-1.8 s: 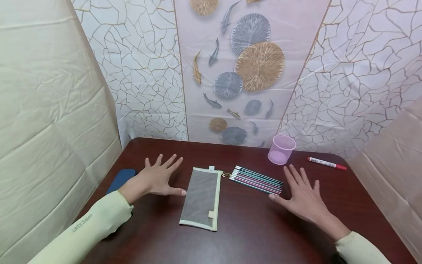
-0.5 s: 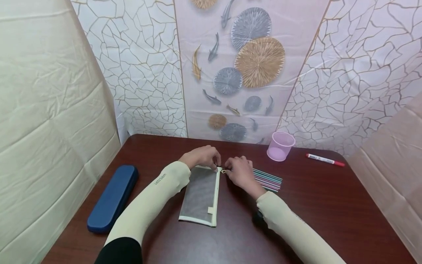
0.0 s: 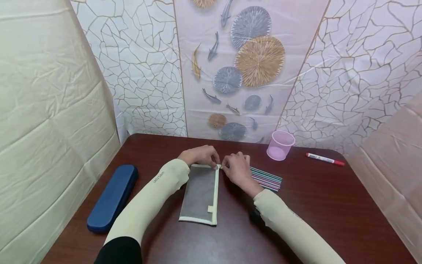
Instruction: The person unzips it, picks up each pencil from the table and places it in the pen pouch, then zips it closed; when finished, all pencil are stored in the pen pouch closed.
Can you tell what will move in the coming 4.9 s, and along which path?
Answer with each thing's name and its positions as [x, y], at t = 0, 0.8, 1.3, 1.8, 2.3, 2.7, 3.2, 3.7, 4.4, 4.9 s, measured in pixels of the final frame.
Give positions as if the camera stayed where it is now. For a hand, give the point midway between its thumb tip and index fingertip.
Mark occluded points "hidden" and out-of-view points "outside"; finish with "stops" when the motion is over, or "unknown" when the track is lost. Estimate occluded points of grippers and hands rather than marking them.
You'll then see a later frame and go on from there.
mesh zipper pen pouch: [200, 194] [209, 186] [206, 178] [207, 169] [216, 174] [220, 174] [219, 180] [220, 168] [219, 181] [214, 191]
left hand: [222, 167] [225, 152] [220, 144] [215, 136] [225, 141] [232, 145] [234, 148] [234, 178] [227, 180] [226, 180]
right hand: [227, 167] [229, 162] [230, 185] [237, 193] [237, 166] [234, 168] [237, 170] [233, 169] [230, 174] [230, 174]

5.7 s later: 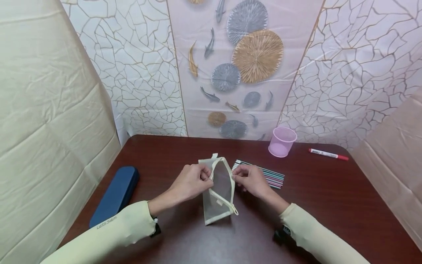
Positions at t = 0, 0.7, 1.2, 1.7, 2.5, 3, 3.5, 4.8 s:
mesh zipper pen pouch: [218, 191] [216, 197] [219, 205] [216, 204] [215, 207] stops
green striped pencil with white eraser: [261, 167] [261, 167] [261, 167] [261, 167] [260, 168] [261, 166] [261, 165] [227, 176]
left hand: [214, 180] [211, 182] [217, 186] [216, 184] [218, 186] stops
right hand: [236, 176] [230, 178] [233, 176] [259, 160] [263, 166] [262, 164] [261, 164] [229, 172]

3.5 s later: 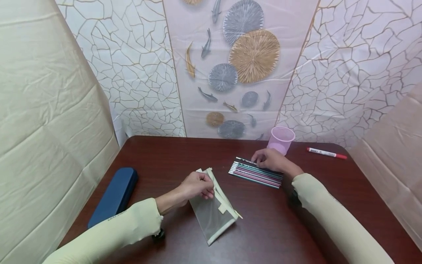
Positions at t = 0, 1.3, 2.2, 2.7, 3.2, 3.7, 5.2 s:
green striped pencil with white eraser: [259, 165] [225, 176] [204, 200] [201, 207] stops
left hand: [217, 187] [218, 187] [218, 185] [217, 184] stops
right hand: [259, 164] [228, 172] [222, 186] [231, 177] [258, 158] [267, 165] [261, 162]

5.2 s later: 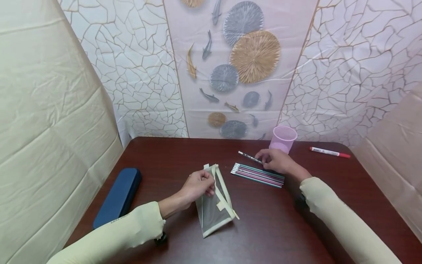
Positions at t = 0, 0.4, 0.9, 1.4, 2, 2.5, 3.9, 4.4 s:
dark striped pencil with white eraser: [260, 161] [246, 157] [230, 173] [224, 185] [221, 187] [213, 196] hidden hidden
right hand: [263, 162] [250, 156] [234, 174] [229, 183] [226, 186] [227, 188] [265, 167] [265, 169]

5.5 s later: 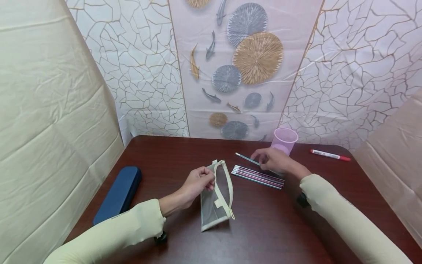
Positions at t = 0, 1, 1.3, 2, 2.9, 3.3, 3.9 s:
teal striped pencil with white eraser: [258, 164] [225, 172] [225, 180] [224, 185] hidden hidden hidden
right hand: [260, 163] [230, 174] [231, 179] [230, 182] [243, 167] [261, 159] [265, 168]

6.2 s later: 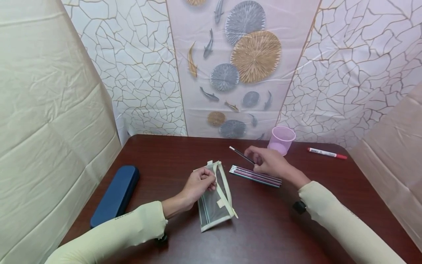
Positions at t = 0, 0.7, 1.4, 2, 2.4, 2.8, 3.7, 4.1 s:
black striped pencil with white eraser: [252, 161] [235, 168] [223, 180] [219, 184] [219, 184] [218, 189] [213, 183] [211, 183]
left hand: [219, 178] [218, 178] [218, 177] [217, 177] [217, 177] [218, 178] [209, 174] [209, 173]
right hand: [254, 162] [238, 161] [227, 174] [224, 180] [224, 182] [224, 185] [261, 164] [263, 169]

